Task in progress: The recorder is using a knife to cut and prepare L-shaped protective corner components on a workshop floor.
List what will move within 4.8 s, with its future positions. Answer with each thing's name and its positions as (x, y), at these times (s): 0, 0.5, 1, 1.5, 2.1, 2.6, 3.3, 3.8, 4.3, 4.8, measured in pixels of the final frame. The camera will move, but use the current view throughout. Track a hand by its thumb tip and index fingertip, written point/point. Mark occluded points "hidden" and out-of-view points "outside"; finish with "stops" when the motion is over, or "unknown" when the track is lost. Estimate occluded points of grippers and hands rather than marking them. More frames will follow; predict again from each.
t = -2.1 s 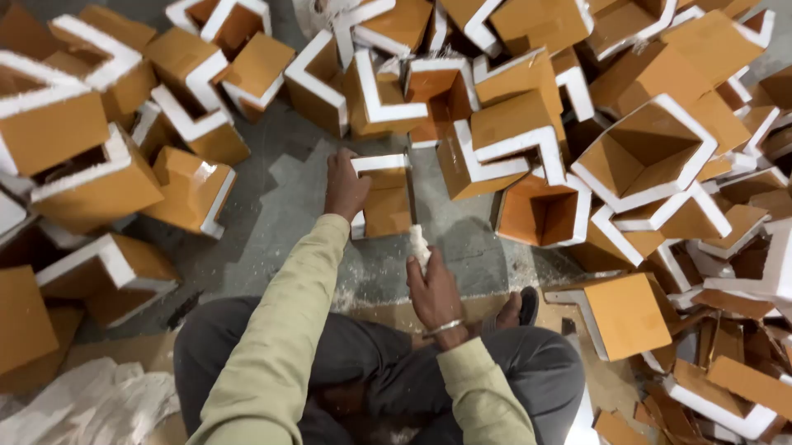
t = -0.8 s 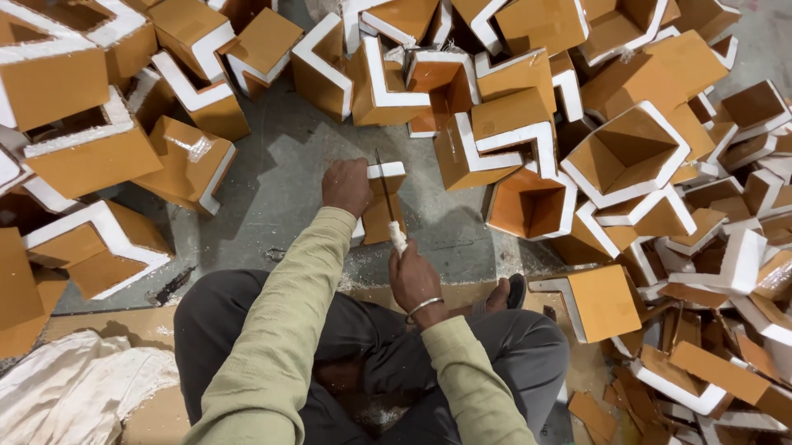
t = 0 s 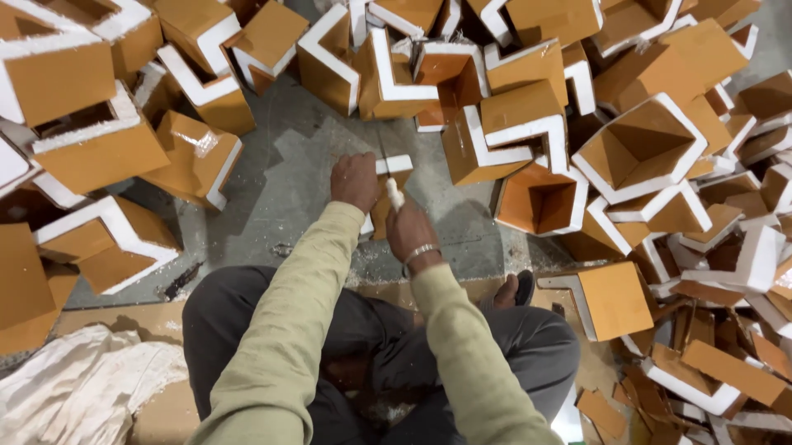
knife with white wrapped handle: (391, 180) (398, 209) (399, 217) (391, 185) (395, 207) (396, 222) (385, 195) (390, 217) (395, 227) (391, 222)
cardboard and foam corner protector: (384, 193) (385, 193) (388, 192) (388, 187) (389, 188) (389, 187) (382, 176) stops
left hand: (370, 173)/(371, 168) (371, 171)/(371, 166) (374, 171)/(375, 164) (373, 172)/(375, 165) (376, 175)/(377, 161) (375, 166)/(376, 160) (366, 156)/(367, 150) (365, 156)/(365, 147) (362, 148)/(362, 143) (361, 151)/(357, 144)
right hand: (392, 208)/(399, 211) (400, 235)/(410, 240) (402, 246)/(414, 241) (397, 218)/(402, 214) (398, 231)/(406, 233) (396, 253)/(408, 251) (389, 228)/(398, 225) (390, 240)/(403, 241) (396, 257)/(410, 259) (391, 251)/(403, 255)

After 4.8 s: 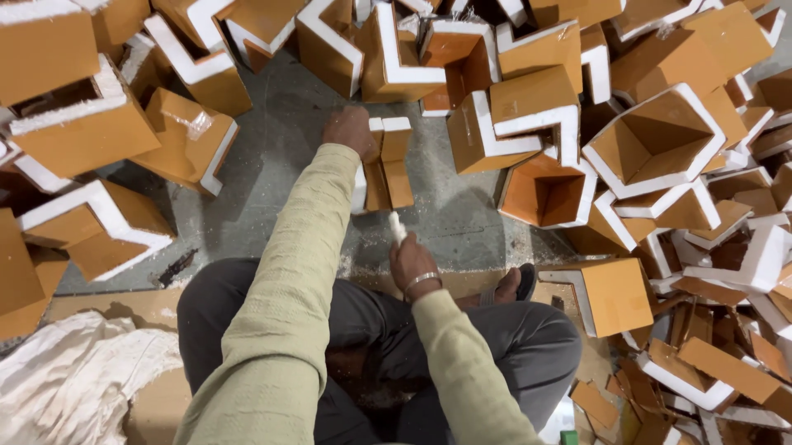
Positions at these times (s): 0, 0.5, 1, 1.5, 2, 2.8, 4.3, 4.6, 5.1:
knife with white wrapped handle: (394, 214) (396, 225) (411, 232) (410, 221) (412, 235) (403, 207) (423, 241) (411, 205) (409, 201)
cardboard and foam corner protector: (382, 163) (377, 156) (374, 169) (382, 175) (382, 169) (383, 167) (393, 184) (392, 167) (400, 164)
left hand: (364, 140)/(360, 133) (360, 143)/(350, 127) (365, 148)/(361, 140) (380, 197)/(379, 172) (377, 183)/(380, 178) (384, 185)/(384, 177) (441, 182)/(407, 162) (443, 182)/(408, 160) (436, 150)/(392, 143)
right hand: (394, 244)/(406, 248) (397, 257)/(410, 253) (413, 267)/(428, 269) (411, 251)/(423, 255) (412, 264)/(426, 262) (407, 241)/(416, 244) (425, 271)/(438, 273) (413, 233)/(424, 240) (411, 233)/(422, 237)

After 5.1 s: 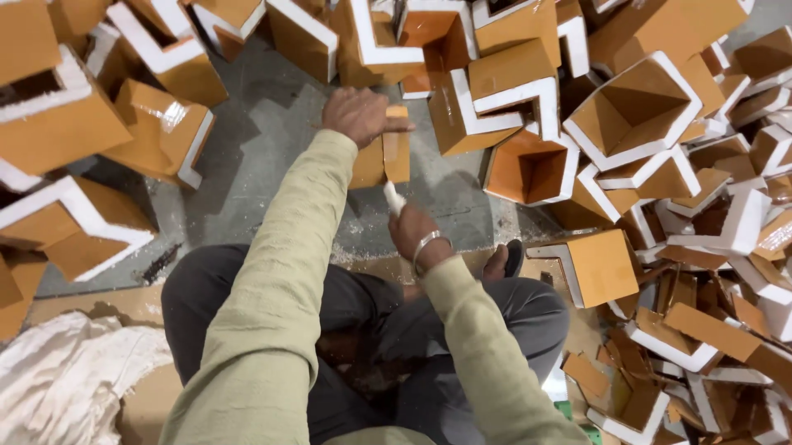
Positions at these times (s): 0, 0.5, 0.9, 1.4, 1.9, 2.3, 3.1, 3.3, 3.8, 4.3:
knife with white wrapped handle: (389, 184) (389, 211) (420, 226) (406, 227) (393, 228) (397, 229) (395, 234) (394, 229) (392, 231) (412, 215)
cardboard and foam corner protector: (375, 146) (372, 151) (377, 169) (380, 186) (385, 209) (203, 100) (165, 80) (142, 68) (136, 72) (136, 72)
cardboard and foam offcut strip: (396, 145) (396, 150) (392, 166) outside hidden hidden hidden hidden hidden hidden
left hand: (412, 130)/(368, 125) (412, 125)/(371, 121) (401, 162)/(380, 139) (692, 164)/(716, 57) (413, 180)/(372, 149) (228, 80)/(178, 65) (275, 107)/(269, 80) (235, 83)/(225, 62) (328, 81)/(320, 62) (387, 99)/(381, 58)
right hand: (392, 216)/(404, 220) (390, 229)/(403, 228) (432, 259)/(438, 258) (411, 252)/(417, 252) (405, 256)/(413, 248) (412, 254)/(424, 255) (411, 257)/(421, 259) (410, 255)/(421, 253) (408, 258)/(420, 256) (416, 247)/(429, 243)

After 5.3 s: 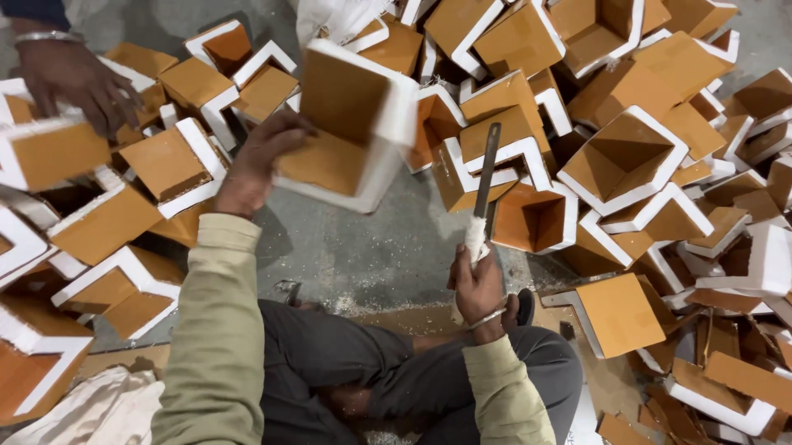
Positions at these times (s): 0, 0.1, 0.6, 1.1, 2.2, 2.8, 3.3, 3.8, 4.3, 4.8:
knife with white wrapped handle: (479, 218) (474, 216) (471, 220) (471, 224) (518, 222) (504, 222) (416, 240) (405, 243) stops
cardboard and foam corner protector: (346, 126) (336, 158) (357, 174) (365, 242) (338, 157) (348, 173) (383, 221) (381, 227) stops
left hand: (308, 139)/(314, 131) (305, 162)/(311, 161) (327, 175)/(334, 172) (345, 227)/(351, 217) (313, 160)/(314, 153) (330, 172)/(332, 166) (374, 227)/(370, 213) (363, 241)/(370, 218) (383, 219)/(373, 175) (379, 211)/(374, 200)
right hand: (461, 246)/(461, 246) (460, 247)/(461, 245) (457, 249)/(458, 256) (457, 251)/(459, 245) (492, 250)/(486, 249) (480, 247)/(473, 247) (412, 267)/(426, 262) (403, 269)/(417, 264) stops

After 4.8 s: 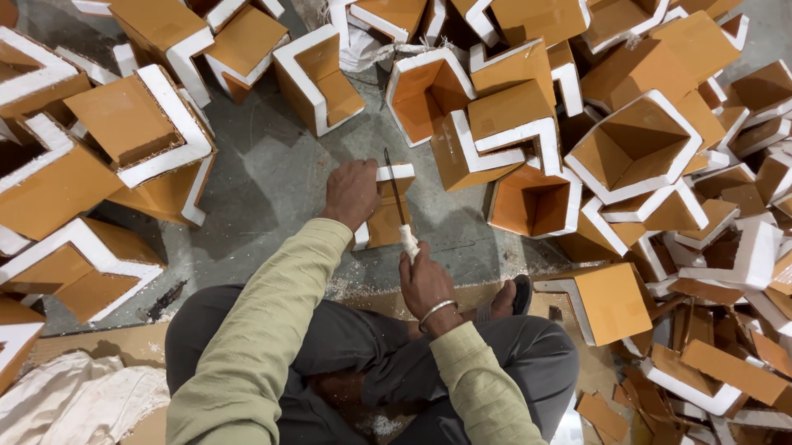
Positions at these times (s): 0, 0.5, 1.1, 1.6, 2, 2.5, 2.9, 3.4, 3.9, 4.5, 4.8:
knife with white wrapped handle: (405, 225) (393, 193) (393, 188) (395, 190) (404, 224) (406, 231) (407, 236) (405, 232) (405, 231) (388, 210) (384, 204)
cardboard and foam corner protector: (382, 205) (382, 206) (384, 207) (385, 208) (389, 208) (391, 209) (392, 209) (395, 208) (393, 204) (381, 200) (379, 190)
left hand: (376, 188)/(371, 175) (372, 183)/(372, 173) (377, 186)/(374, 174) (375, 187)/(376, 176) (378, 184)/(380, 176) (380, 189)/(383, 178) (383, 190)/(382, 176) (387, 196)/(385, 175) (381, 187)/(382, 172) (376, 193)/(372, 159) (371, 168)/(366, 157)
right hand: (402, 254)/(416, 250) (395, 218)/(403, 223) (395, 213)/(405, 216) (399, 216)/(409, 221) (406, 253)/(417, 253) (407, 259)/(420, 256) (409, 265)/(421, 261) (407, 261)/(420, 254) (407, 256)/(417, 255) (395, 230)/(398, 227) (389, 233)/(399, 226)

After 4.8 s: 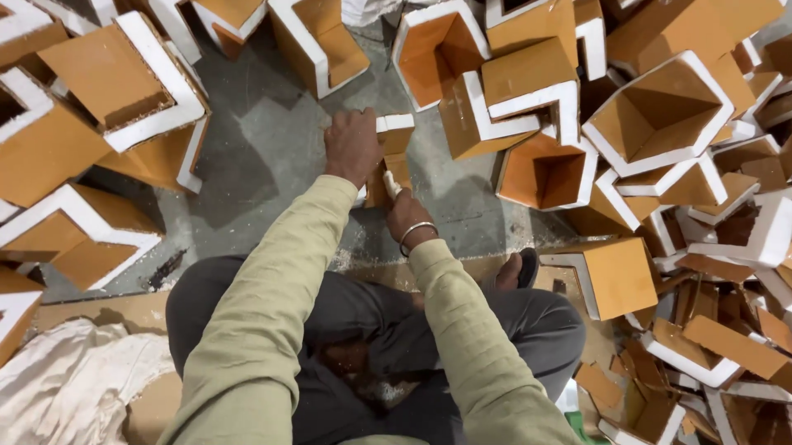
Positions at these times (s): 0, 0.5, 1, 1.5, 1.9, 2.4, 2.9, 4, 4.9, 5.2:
knife with white wrapped handle: (387, 174) (396, 210) (386, 175) (393, 204) (399, 213) (403, 222) (399, 223) (393, 204) (398, 222) (389, 208)
left hand: (374, 136)/(369, 124) (379, 147)/(370, 127) (371, 135)/(369, 123) (375, 149)/(368, 128) (370, 141)/(366, 126) (366, 140)/(361, 122) (368, 139)/(361, 122) (372, 135)/(356, 117) (350, 129)/(351, 117) (352, 141)/(351, 128)
right hand: (392, 205)/(402, 198) (397, 235)/(411, 236) (391, 205)/(400, 201) (392, 227)/(406, 226) (403, 243)/(417, 247) (403, 248)/(419, 247) (399, 252)/(415, 251) (393, 231)/(407, 229) (399, 247)/(412, 243) (391, 241)/(407, 240)

